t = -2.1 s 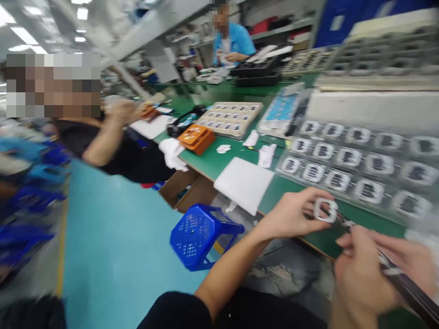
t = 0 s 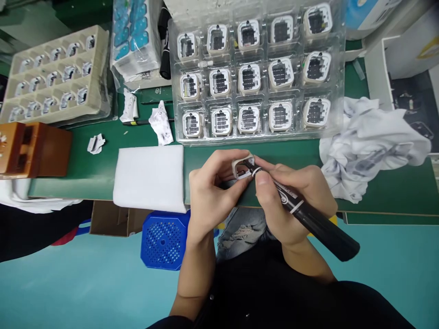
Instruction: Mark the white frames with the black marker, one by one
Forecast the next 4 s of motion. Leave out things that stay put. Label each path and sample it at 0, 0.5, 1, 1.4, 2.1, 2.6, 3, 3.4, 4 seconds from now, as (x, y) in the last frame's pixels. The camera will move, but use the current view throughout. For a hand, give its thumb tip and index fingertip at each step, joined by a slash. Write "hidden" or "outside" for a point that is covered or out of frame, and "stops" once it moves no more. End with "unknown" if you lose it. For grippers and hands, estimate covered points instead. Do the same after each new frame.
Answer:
black marker: (307, 214) (304, 217) (298, 220) (296, 216) (301, 215) (302, 215) (312, 219) (310, 223) hidden
left hand: (255, 176)/(248, 155) (251, 174)/(250, 156) (251, 175)/(248, 157) (252, 177)/(247, 157) (253, 176)/(246, 157) (265, 184)/(244, 156) (265, 189)/(243, 154) (263, 185)/(241, 157) (263, 182)/(246, 153)
right hand: (256, 174)/(265, 187) (255, 174)/(263, 186) (254, 178)/(260, 186) (252, 175)/(260, 184) (253, 175)/(261, 185) (254, 176)/(263, 189) (256, 185)/(264, 204) (252, 188)/(264, 211) unknown

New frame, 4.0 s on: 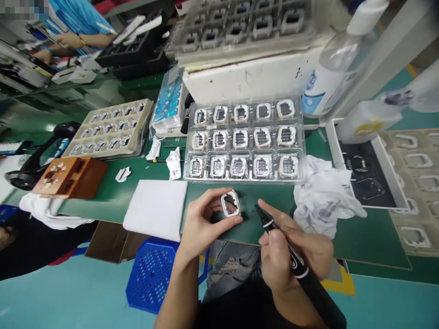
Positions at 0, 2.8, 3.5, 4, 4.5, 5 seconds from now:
black marker: hidden (307, 252) (276, 255) (277, 255) (274, 257) (272, 260)
white square frame: (230, 204) (238, 202) (240, 208) stops
left hand: (246, 219)/(234, 192) (251, 220)/(245, 188) (245, 216)/(244, 200) (246, 216)/(243, 199) stops

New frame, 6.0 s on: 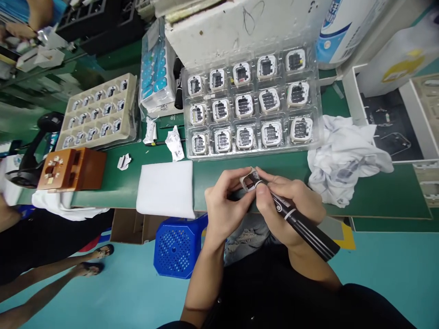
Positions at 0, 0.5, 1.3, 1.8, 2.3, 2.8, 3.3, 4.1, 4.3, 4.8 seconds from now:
black marker: (295, 218) (302, 219) (306, 218) (299, 215) (302, 213) (301, 216) (302, 215) (338, 219) (342, 221) (349, 224)
white square frame: (250, 180) (250, 180) (248, 181) (248, 180) (250, 183) (250, 184) (249, 181) (300, 56) (303, 52) (303, 52)
left hand: (260, 186)/(251, 172) (269, 193)/(250, 171) (266, 193)/(250, 171) (269, 197)/(250, 169) (269, 196)/(252, 172) (267, 195)/(253, 173) (268, 196)/(253, 172) (304, 61)/(306, 28) (293, 75)/(285, 63) (233, 156)/(236, 156)
right hand: (256, 185)/(260, 196) (258, 186)/(266, 197) (259, 190)/(276, 209) (260, 189)/(269, 196) (261, 188)/(271, 195) (260, 189)/(265, 200) (263, 190)/(269, 199) (311, 187)/(317, 200) (315, 188)/(321, 200) (319, 188)/(325, 205)

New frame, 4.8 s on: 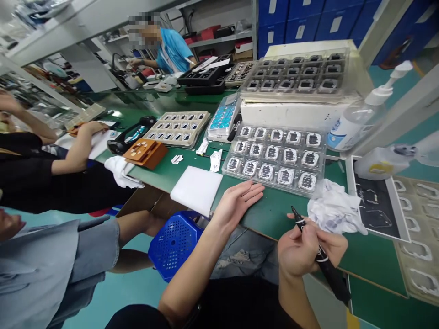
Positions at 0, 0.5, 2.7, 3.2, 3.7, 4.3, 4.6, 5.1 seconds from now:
black marker: (321, 257) (316, 251) (299, 247) (298, 247) (302, 250) (301, 250) (302, 250) (299, 246)
white square frame: (313, 140) (316, 135) hidden hidden (336, 55) (336, 55) hidden hidden
clear plastic tray of frames: (274, 157) (282, 146) hidden hidden (290, 75) stops
white square frame: hidden hidden (238, 166) (238, 166) (238, 166) (238, 166) (235, 166) (246, 189)
left hand: (254, 182)/(254, 184) (266, 141)/(256, 154) unknown
right hand: (305, 222)/(308, 240) (297, 219)/(303, 238) (287, 220)/(289, 229) (285, 219)/(288, 230) (284, 221)/(288, 229) (282, 221)/(289, 233) (283, 221)/(289, 232) (275, 218)/(284, 226)

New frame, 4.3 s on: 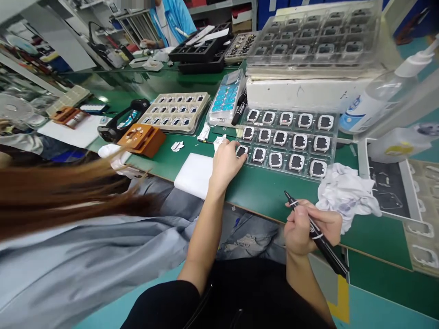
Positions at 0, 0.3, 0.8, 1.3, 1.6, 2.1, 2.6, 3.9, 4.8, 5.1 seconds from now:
black marker: (316, 233) (317, 233) (314, 229) (308, 223) (304, 220) (321, 229) (310, 222) (304, 230) (304, 225) (305, 222)
white square frame: (241, 151) (241, 152) (254, 175) (256, 178) (254, 177) (274, 192) stops
left hand: (242, 154)/(240, 147) (239, 153)/(242, 147) (260, 181)/(257, 168) (260, 186)/(256, 169) (258, 187)/(254, 170) (279, 203)/(273, 184) (276, 200)/(273, 187) (275, 202)/(274, 187) (280, 204)/(271, 187) (282, 204)/(272, 187)
right hand: (297, 206)/(302, 217) (297, 206)/(301, 216) (288, 203)/(297, 210) unknown

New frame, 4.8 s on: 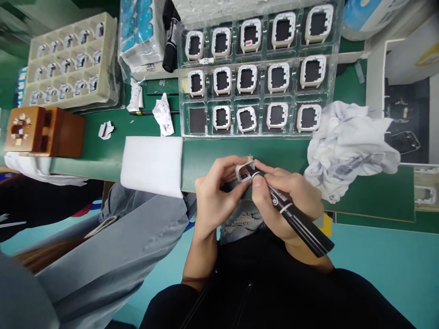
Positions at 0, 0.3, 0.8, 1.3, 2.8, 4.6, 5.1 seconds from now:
black marker: (292, 213) (292, 212) (295, 211) (298, 209) (294, 207) hidden (318, 225)
white square frame: (246, 170) (246, 170) (246, 171) (247, 173) (246, 171) (228, 149) (201, 116)
left hand: (260, 182)/(246, 162) (262, 183)/(247, 162) (265, 185)/(245, 162) (270, 189)/(244, 162) (263, 187)/(246, 163) (242, 158)/(226, 133) (199, 126)/(195, 107)
right hand: (249, 179)/(254, 187) (255, 178)/(256, 189) (253, 178)/(257, 192) (256, 176)/(263, 188) (254, 175)/(260, 187) unknown

